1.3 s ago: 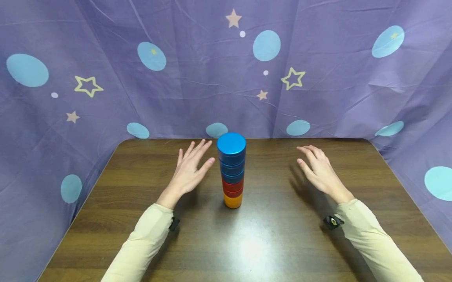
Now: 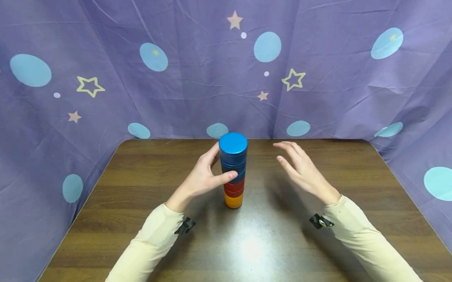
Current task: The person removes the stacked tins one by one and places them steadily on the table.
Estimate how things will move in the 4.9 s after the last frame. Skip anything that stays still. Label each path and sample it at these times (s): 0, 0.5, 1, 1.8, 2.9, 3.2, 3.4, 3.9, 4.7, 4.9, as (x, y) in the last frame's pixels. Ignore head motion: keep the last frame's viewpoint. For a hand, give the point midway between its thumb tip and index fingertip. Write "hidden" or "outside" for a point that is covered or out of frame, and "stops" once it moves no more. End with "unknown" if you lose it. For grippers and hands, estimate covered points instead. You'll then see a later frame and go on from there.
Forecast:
blue round tin: (233, 147) (233, 147) (233, 147) (232, 148) (264, 140) (263, 146) (264, 149) (264, 157) (257, 165) (256, 166)
right hand: (271, 151) (259, 143) (239, 143) (223, 146) (254, 139) (255, 145) (256, 148) (256, 156) (249, 164) (248, 165)

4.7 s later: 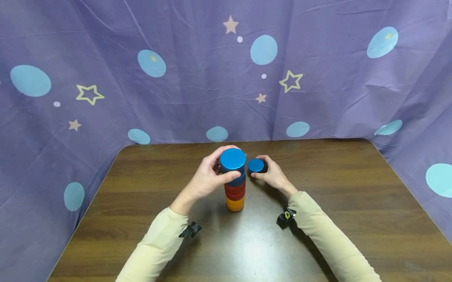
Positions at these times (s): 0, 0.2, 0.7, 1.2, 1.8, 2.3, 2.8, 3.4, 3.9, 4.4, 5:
blue round tin: (233, 162) (233, 162) (233, 162) (233, 162) (233, 162) (233, 162) (233, 162) (233, 162) (235, 161) (245, 158) (259, 156)
right hand: (249, 166) (249, 167) (250, 165) (253, 157) (249, 151) (248, 148) (243, 152) (230, 159) (227, 160) (236, 158) (251, 155)

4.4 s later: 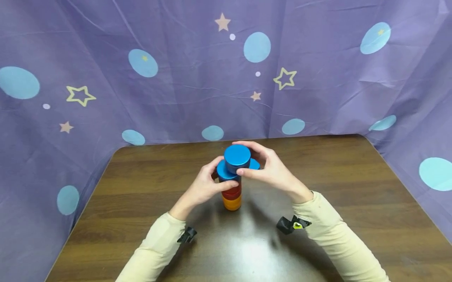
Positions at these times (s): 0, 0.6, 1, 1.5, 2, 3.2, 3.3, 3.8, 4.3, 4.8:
blue round tin: (237, 158) (253, 155) (259, 159) (269, 162) (271, 161) (269, 167) stops
right hand: (230, 157) (246, 154) (253, 158) (263, 161) (264, 160) (263, 166) (263, 165) (264, 165) (265, 157) (259, 153)

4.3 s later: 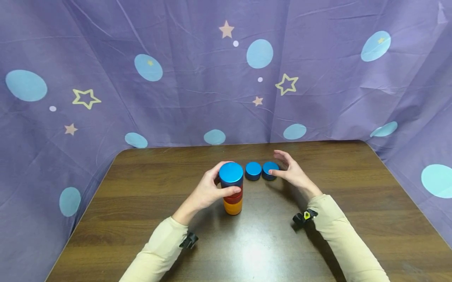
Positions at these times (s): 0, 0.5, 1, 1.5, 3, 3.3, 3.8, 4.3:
blue round tin: (231, 175) (231, 175) (231, 175) (231, 175) (235, 175) (239, 172) (246, 170) (254, 168)
right hand: (267, 161) (261, 157) (252, 156) (238, 169) (230, 173) (233, 171) (241, 168) (249, 167)

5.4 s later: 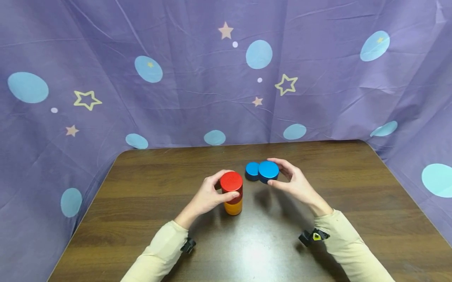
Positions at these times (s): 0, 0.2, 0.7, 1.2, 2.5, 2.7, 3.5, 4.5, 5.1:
blue round tin: (268, 172) (270, 173) (275, 174) (281, 172) (291, 169) (291, 169) (288, 171) stops
right hand: (263, 171) (264, 172) (270, 172) (275, 170) (286, 167) (287, 168) (283, 169) (289, 162) (284, 159)

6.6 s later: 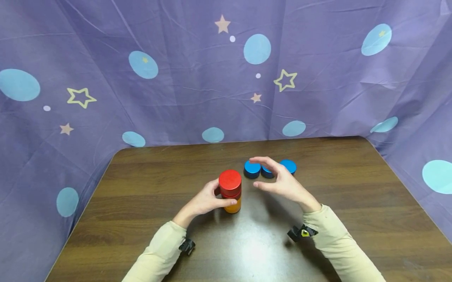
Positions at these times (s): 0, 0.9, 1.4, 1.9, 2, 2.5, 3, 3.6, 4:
red round tin: (230, 183) (230, 183) (230, 182) (235, 180) (236, 179) (243, 176) (249, 176) (259, 175) (264, 174)
right hand: (247, 172) (227, 181) (226, 181) (231, 179) (232, 178) (238, 176) (245, 175) (255, 175) (260, 173)

